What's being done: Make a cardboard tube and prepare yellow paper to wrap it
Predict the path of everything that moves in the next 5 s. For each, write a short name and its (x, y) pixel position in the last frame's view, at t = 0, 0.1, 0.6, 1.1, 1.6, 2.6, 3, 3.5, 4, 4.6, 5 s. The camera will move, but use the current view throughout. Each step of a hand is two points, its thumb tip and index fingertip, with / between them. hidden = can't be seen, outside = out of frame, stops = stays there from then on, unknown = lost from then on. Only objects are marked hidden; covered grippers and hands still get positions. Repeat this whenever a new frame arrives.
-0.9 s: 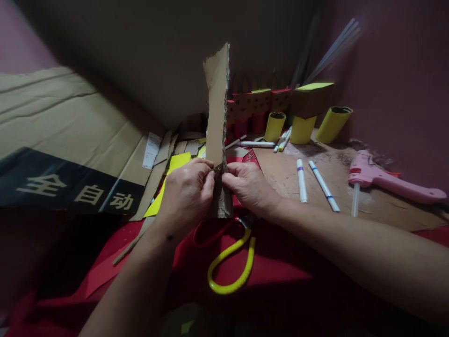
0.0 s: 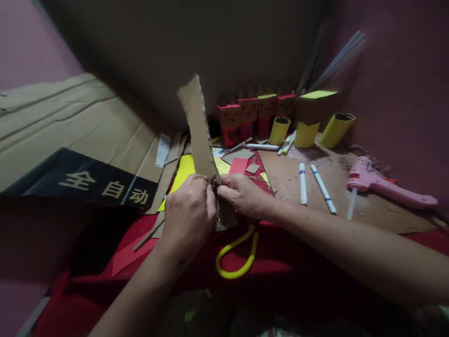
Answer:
brown corrugated cardboard strip: (203, 157) (205, 165) (216, 171) (214, 167) (213, 173) (217, 174) (217, 173) (218, 173) (217, 173) (215, 167) (204, 159)
left hand: (210, 185)/(212, 192) (208, 185)/(209, 196) (218, 185)/(218, 195) (211, 209)/(221, 188) (211, 201)/(219, 187) (218, 190)/(223, 189) (216, 189)/(218, 188) (217, 188)/(221, 186) (219, 192)/(223, 183) (219, 196)/(212, 204) (213, 191)/(206, 207)
right hand: (219, 191)/(218, 197) (218, 193)/(219, 197) (219, 203)/(218, 195) (225, 192)/(229, 187) (228, 199)/(226, 185) (231, 200)/(228, 186) (229, 200)/(226, 186) (229, 202)/(229, 189) (229, 202)/(227, 189) (221, 204)/(220, 208) (218, 200)/(212, 202)

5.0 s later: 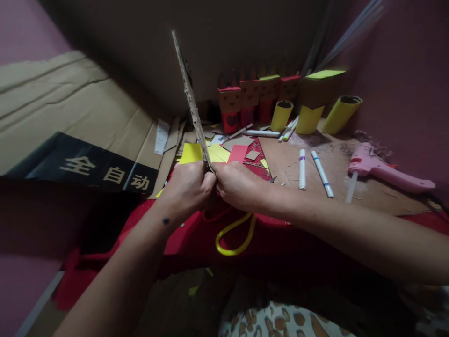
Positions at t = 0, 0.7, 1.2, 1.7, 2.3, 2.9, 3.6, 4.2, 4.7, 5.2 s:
brown corrugated cardboard strip: (202, 143) (204, 149) (206, 142) (210, 151) (210, 142) (193, 125) (190, 126) (197, 128) (194, 125) (195, 130)
left hand: (212, 175)/(205, 190) (212, 170)/(210, 182) (214, 163)/(205, 174) (215, 166)/(206, 177) (217, 167)/(214, 180) (210, 157)/(208, 172) (211, 160)/(205, 172) (212, 156)/(206, 168) (204, 156)/(194, 168) (210, 159)/(202, 169)
right hand: (217, 185)/(211, 186) (223, 170)/(222, 178) (225, 164)/(222, 175) (223, 165)/(226, 176) (225, 156)/(226, 159) (218, 154)/(211, 156) (213, 151)/(214, 155) (216, 145)/(216, 150) (214, 148)/(210, 149) (213, 149)/(215, 153)

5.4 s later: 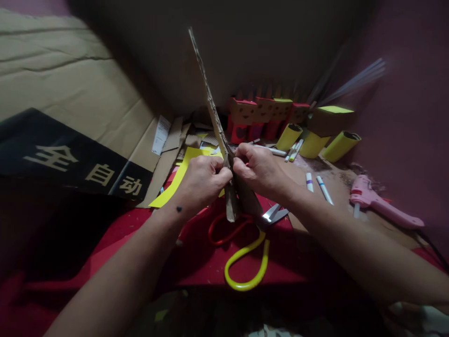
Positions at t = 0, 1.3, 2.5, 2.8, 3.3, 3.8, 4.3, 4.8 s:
brown corrugated cardboard strip: (222, 140) (226, 135) (231, 122) (237, 117) (239, 109) (249, 103) stops
left hand: (227, 172)/(217, 182) (236, 173)/(229, 183) (235, 171)/(232, 179) (232, 170)/(230, 181) (236, 156)/(234, 159) (246, 159)/(237, 166) (245, 166)/(238, 176) (235, 160)/(232, 166)
right hand: (238, 161)/(241, 166) (242, 163)/(248, 168) (242, 158)/(248, 162) (245, 157)/(250, 160) (244, 156)/(248, 163) (250, 153)/(257, 162) (252, 159)/(259, 164) (244, 159)/(247, 166)

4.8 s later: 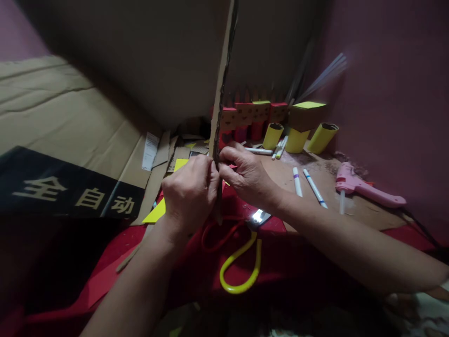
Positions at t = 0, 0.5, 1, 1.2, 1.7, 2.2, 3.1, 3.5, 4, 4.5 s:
brown corrugated cardboard strip: (217, 114) (232, 103) (251, 120) (261, 140) (235, 193) (229, 207) (234, 204) (234, 201) (234, 200) (231, 198)
scissors with red and yellow handles: (242, 239) (242, 239) (242, 250) (205, 228) (168, 204) (159, 213) stops
left hand: (214, 168)/(214, 173) (229, 222)/(225, 218) (235, 247)/(236, 237) (200, 233)/(199, 226) (176, 188)/(175, 193) (232, 202)/(228, 208) (235, 201)/(235, 209) (232, 201)/(230, 212) (231, 202)/(228, 217) (227, 199)/(225, 215)
right hand: (222, 165)/(225, 172) (249, 126)/(257, 134) (278, 139)/(286, 146) (283, 147)/(296, 154) (245, 182)/(251, 190) (236, 201)/(239, 204) (236, 198)/(241, 204) (242, 194)/(250, 200) (240, 195)/(252, 206) (239, 193)/(247, 200)

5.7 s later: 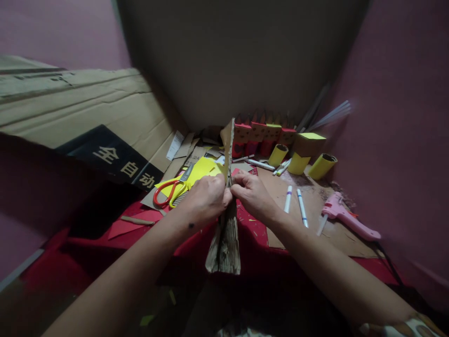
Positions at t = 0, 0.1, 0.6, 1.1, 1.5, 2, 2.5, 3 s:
brown corrugated cardboard strip: (228, 192) (229, 192) (227, 190) (229, 176) (225, 177) (227, 174) (227, 174) (225, 170)
left hand: (226, 189)/(222, 194) (225, 189)/(222, 194) (223, 190)/(222, 193) (224, 187)/(222, 186) (220, 184)/(218, 186) (225, 184)/(222, 186) (221, 181)/(217, 183) (219, 180)/(216, 183)
right hand: (235, 188)/(241, 192) (235, 188)/(240, 192) (232, 188)/(240, 190) (227, 181)/(235, 187) (227, 181)/(232, 185) (229, 174)/(235, 184) (231, 177)/(235, 185) (228, 175)/(232, 183)

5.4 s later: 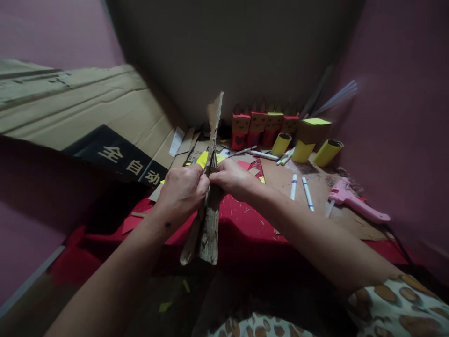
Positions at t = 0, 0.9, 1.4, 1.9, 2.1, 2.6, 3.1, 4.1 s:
brown corrugated cardboard strip: (212, 173) (213, 174) (210, 189) (207, 190) (211, 190) (213, 191) (210, 190) (212, 95)
right hand: (211, 183)/(212, 182) (214, 176)/(213, 177) (208, 189)/(208, 188) (205, 188)/(208, 188) (207, 182)/(211, 185) (211, 183)/(211, 183) (208, 181)/(212, 183) (219, 134)/(214, 120)

